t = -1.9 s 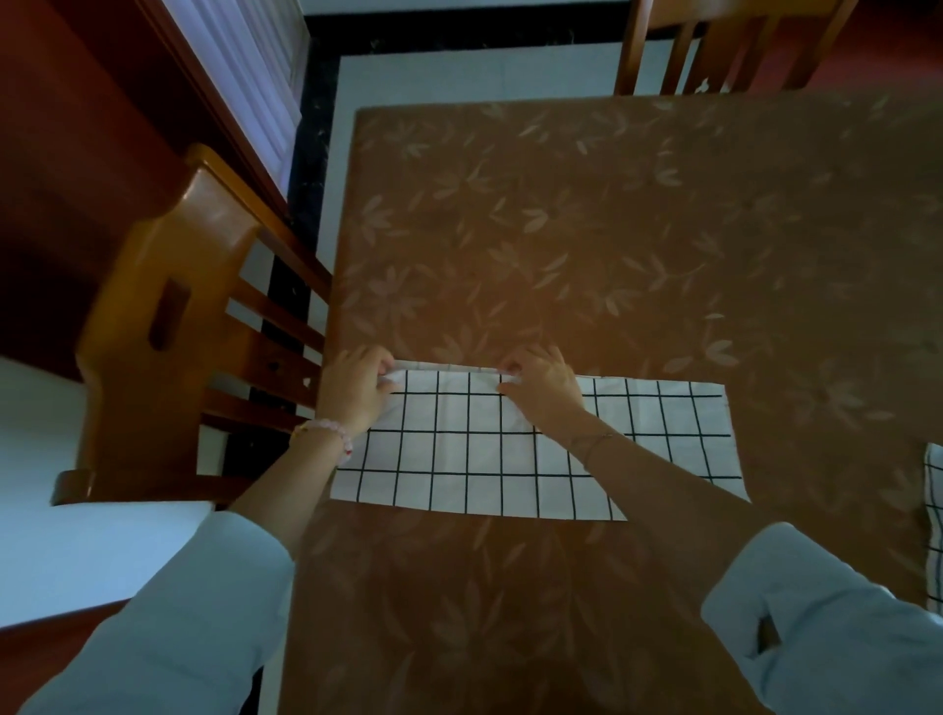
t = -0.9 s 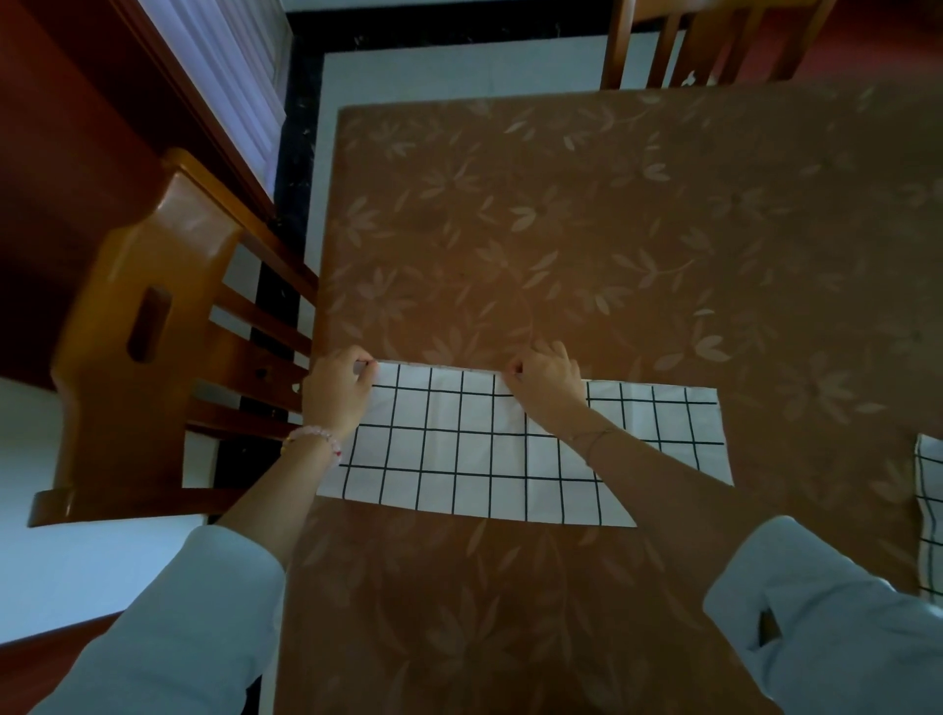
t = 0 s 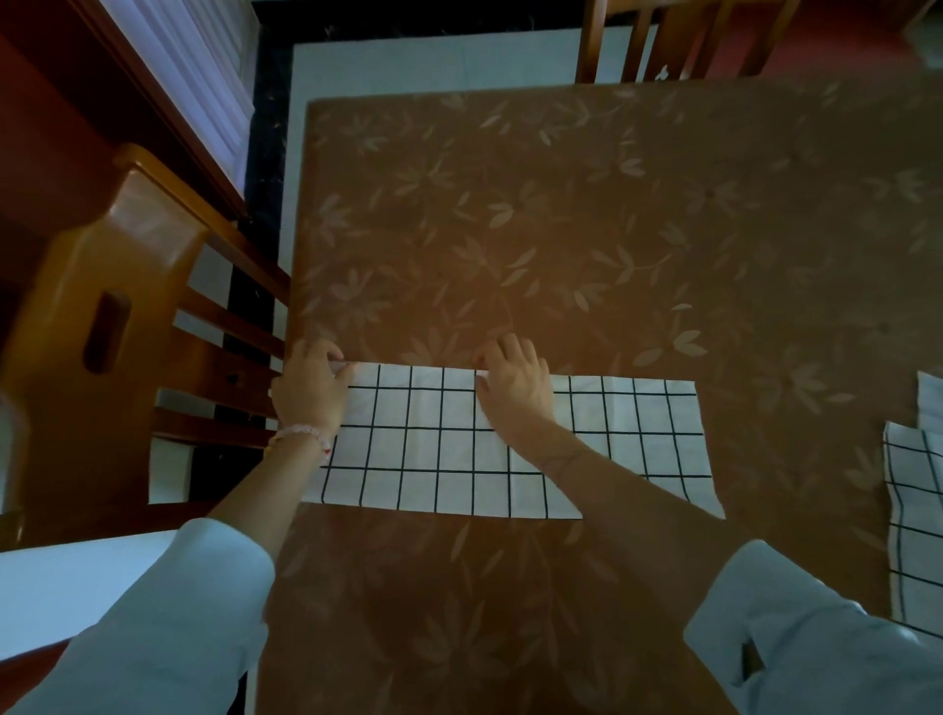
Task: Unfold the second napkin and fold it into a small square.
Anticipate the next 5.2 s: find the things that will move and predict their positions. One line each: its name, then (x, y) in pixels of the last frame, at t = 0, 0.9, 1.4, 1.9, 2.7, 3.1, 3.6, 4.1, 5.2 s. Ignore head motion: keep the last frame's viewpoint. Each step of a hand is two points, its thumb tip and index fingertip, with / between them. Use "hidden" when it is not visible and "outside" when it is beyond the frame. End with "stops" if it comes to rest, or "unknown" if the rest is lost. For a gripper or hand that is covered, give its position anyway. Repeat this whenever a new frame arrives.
left hand: (350, 363)/(341, 363) (467, 519)/(468, 480) (396, 531)/(376, 486) (389, 509)/(371, 479) (422, 494)/(409, 441) (430, 498)/(409, 441) (430, 498)/(408, 440) (436, 498)/(418, 442) (431, 521)/(435, 515)
right hand: (487, 380)/(483, 361) (468, 438)/(439, 397) (476, 436)/(438, 399) (470, 435)/(440, 397) (444, 569)/(439, 519) (532, 553)/(541, 497) (658, 569)/(681, 527) (685, 552)/(714, 511) (513, 538)/(501, 498)

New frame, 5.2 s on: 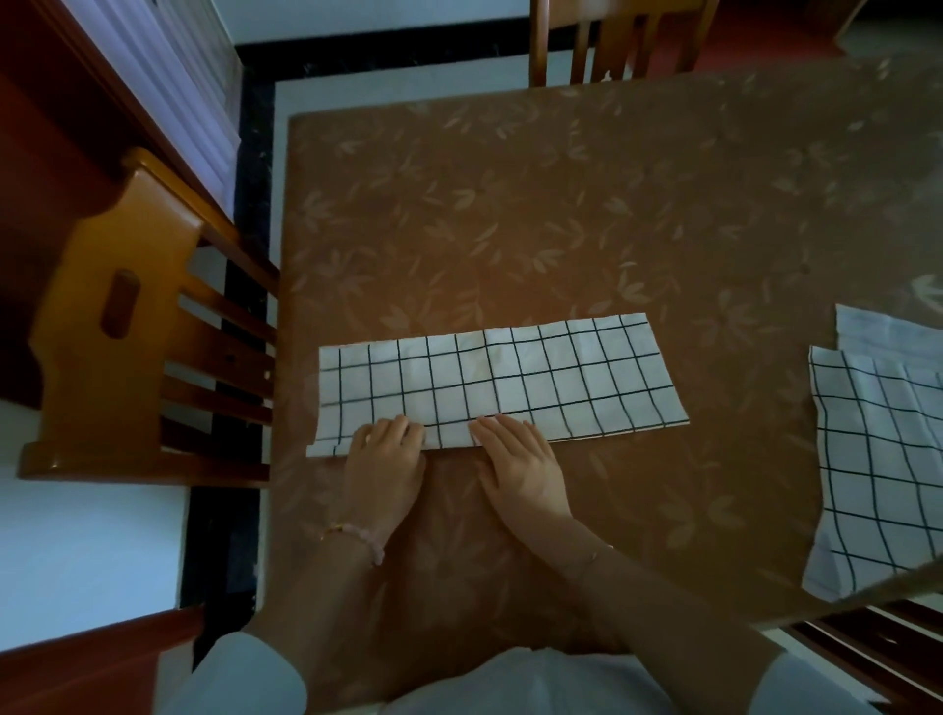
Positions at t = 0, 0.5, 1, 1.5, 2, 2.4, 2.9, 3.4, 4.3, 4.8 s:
white napkin with black grid pattern: (492, 385) (547, 397) (507, 383) (542, 392) (568, 392) (546, 422) (544, 460) (544, 419) (541, 392) (540, 392)
left hand: (414, 451)/(417, 447) (455, 500)/(453, 493) (449, 555)/(454, 525) (555, 531)/(541, 525) (498, 543)/(511, 529) (485, 500)/(489, 483) (483, 456)/(491, 453) (486, 369)/(491, 375) (485, 327)/(484, 341) (482, 327)/(478, 337)
right hand: (486, 457)/(474, 425) (534, 474)/(531, 475) (539, 471)/(525, 456) (583, 529)/(567, 485) (627, 515)/(622, 504) (620, 515)/(618, 509) (613, 473)/(613, 487) (616, 385)/(607, 398) (596, 337)/(597, 347) (594, 337)/(602, 347)

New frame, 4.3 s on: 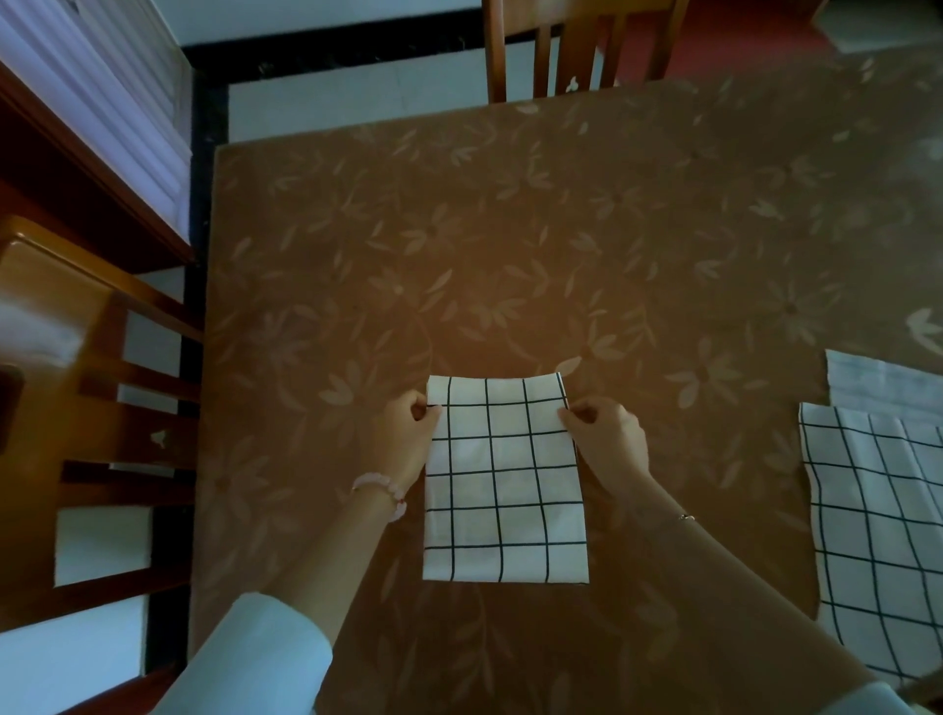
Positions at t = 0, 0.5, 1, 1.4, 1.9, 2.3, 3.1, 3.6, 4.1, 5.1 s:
left hand: (436, 403)/(436, 418) (433, 402)/(429, 414) (496, 438)/(509, 412) (506, 489)/(508, 416) (508, 538)/(507, 417) (509, 517)/(528, 481) (465, 517)/(526, 488) (480, 515)/(524, 487) (509, 535)/(522, 487) (399, 585)/(422, 558)
right hand: (562, 407)/(564, 416) (560, 406)/(570, 417) (558, 406)/(557, 397) (556, 412)/(557, 386) (536, 524)/(523, 506) (555, 532)/(522, 502) (589, 586)/(582, 572) (572, 587)/(569, 564) (609, 559)/(602, 550) (551, 567)/(542, 502)

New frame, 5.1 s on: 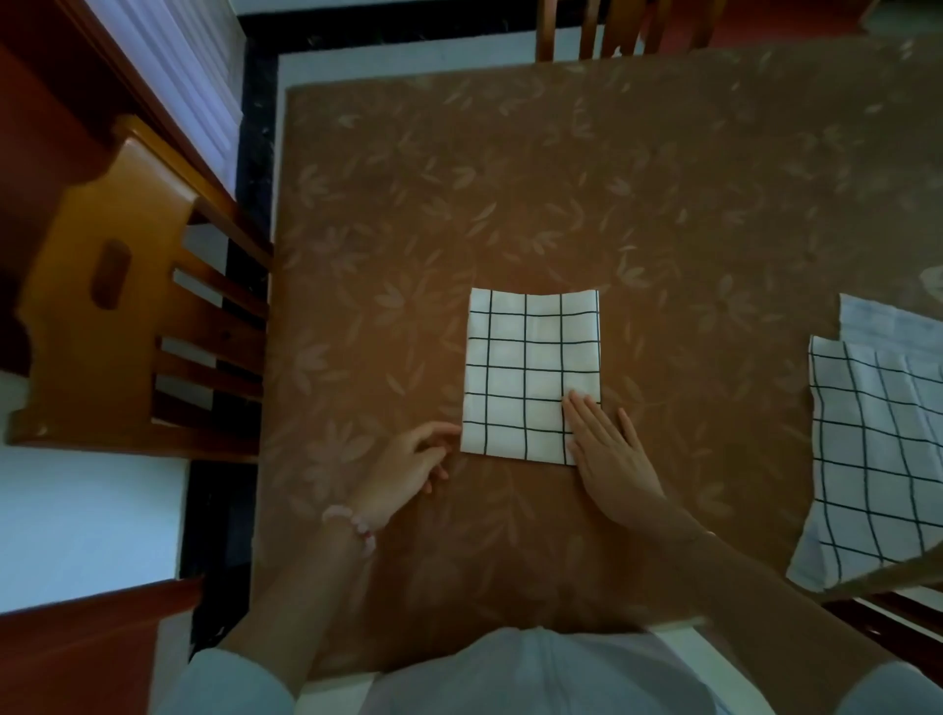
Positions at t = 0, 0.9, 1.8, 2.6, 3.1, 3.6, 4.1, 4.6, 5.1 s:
white napkin with black grid pattern: (532, 374) (532, 374) (532, 374) (532, 374) (532, 374) (534, 371) (525, 391) (533, 410) (527, 400)
left hand: (440, 448)/(461, 429) (447, 441)/(456, 452) (505, 443)/(508, 430) (540, 445)/(545, 417) (513, 460)/(537, 403) (477, 429)/(492, 398) (491, 460)/(495, 429) (477, 435)/(486, 418) (467, 397)/(469, 406)
right hand: (575, 439)/(568, 397) (574, 439)/(566, 395) (572, 435)/(577, 399) (571, 323)/(578, 297) (574, 438)/(567, 393) (589, 463)/(569, 407) (602, 448)/(585, 427) (596, 438)/(592, 432) (586, 391)/(589, 405)

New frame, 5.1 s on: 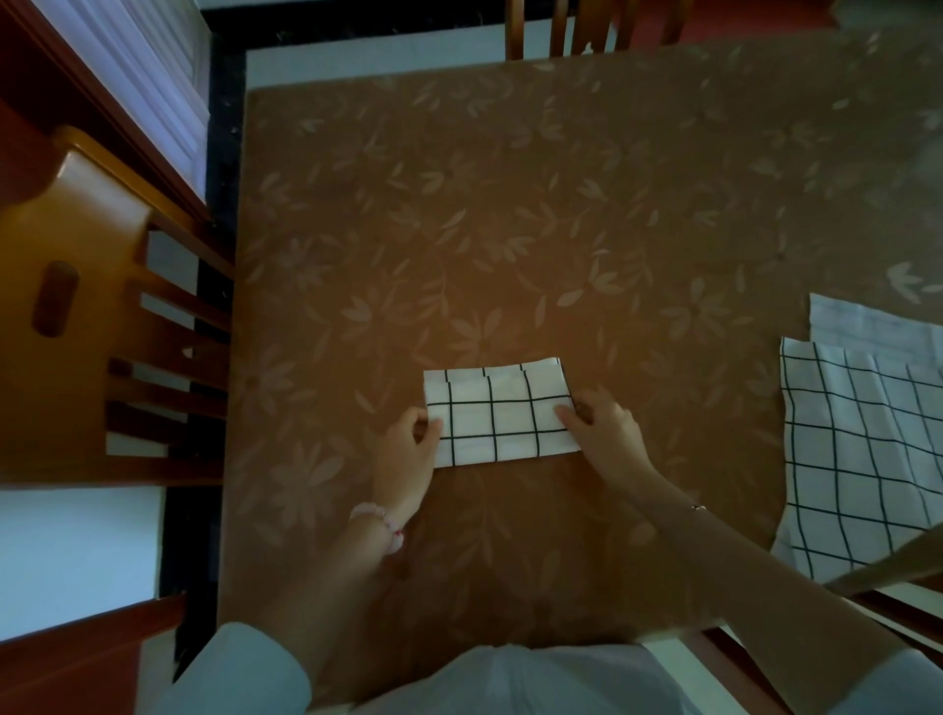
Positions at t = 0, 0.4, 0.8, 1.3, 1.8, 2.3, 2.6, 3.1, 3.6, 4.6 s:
white napkin with black grid pattern: (500, 414) (499, 405) (496, 405) (496, 403) (496, 403) (494, 407) (494, 407) (493, 407) (475, 411) (367, 434)
left hand: (438, 414)/(441, 423) (430, 394)/(435, 405) (427, 395)/(427, 406) (431, 396)/(427, 407) (494, 413)/(493, 376) (494, 434)/(494, 374) (482, 439)/(470, 386) (458, 449)/(455, 408) (401, 414)/(412, 404) (340, 403)/(352, 403)
right hand: (559, 403)/(563, 417) (561, 389)/(564, 403) (552, 382)/(564, 396) (554, 381)/(572, 396) (557, 383)/(573, 393) (497, 410)/(502, 374) (499, 412)/(521, 370) (501, 401)/(515, 358) (522, 392)/(520, 381) (444, 441)/(435, 430)

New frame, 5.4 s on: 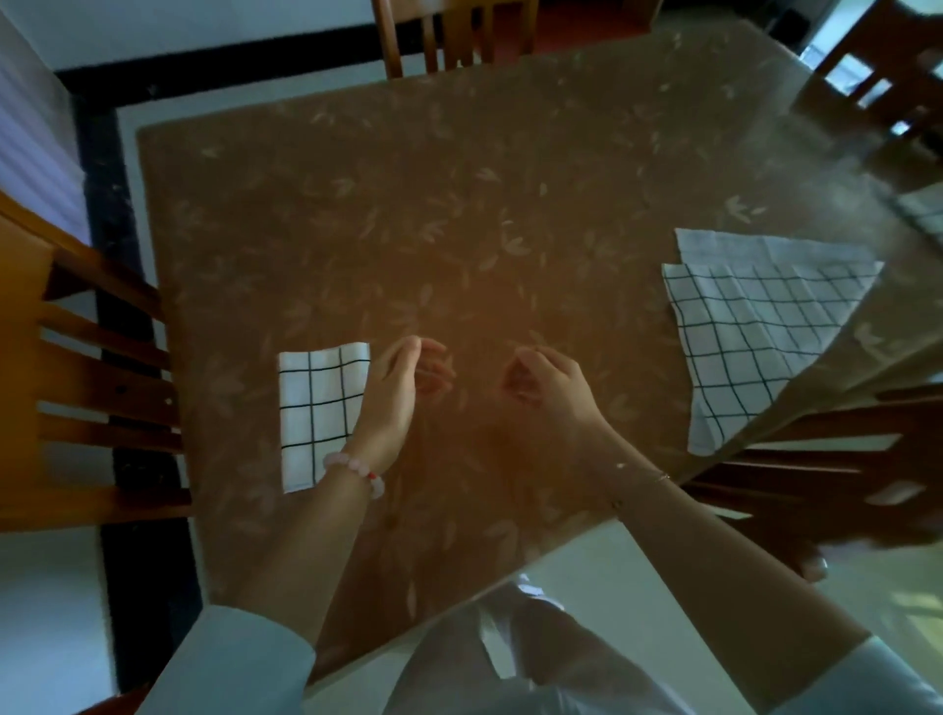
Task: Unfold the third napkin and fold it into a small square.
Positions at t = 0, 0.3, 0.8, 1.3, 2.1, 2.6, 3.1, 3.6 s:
left hand: (412, 337)/(443, 354) (501, 331)/(523, 340) (738, 370)/(763, 380) (781, 381)/(815, 389) (725, 302)/(748, 303) (751, 298)/(772, 296) (729, 308)/(749, 306) (704, 339)/(691, 325)
right hand: (516, 357)/(505, 373) (614, 335)/(599, 357) (865, 378)/(864, 406) (891, 367)/(891, 387) (796, 288)/(792, 299) (808, 279)/(808, 287) (798, 287)/(798, 290) (792, 318)/(781, 300)

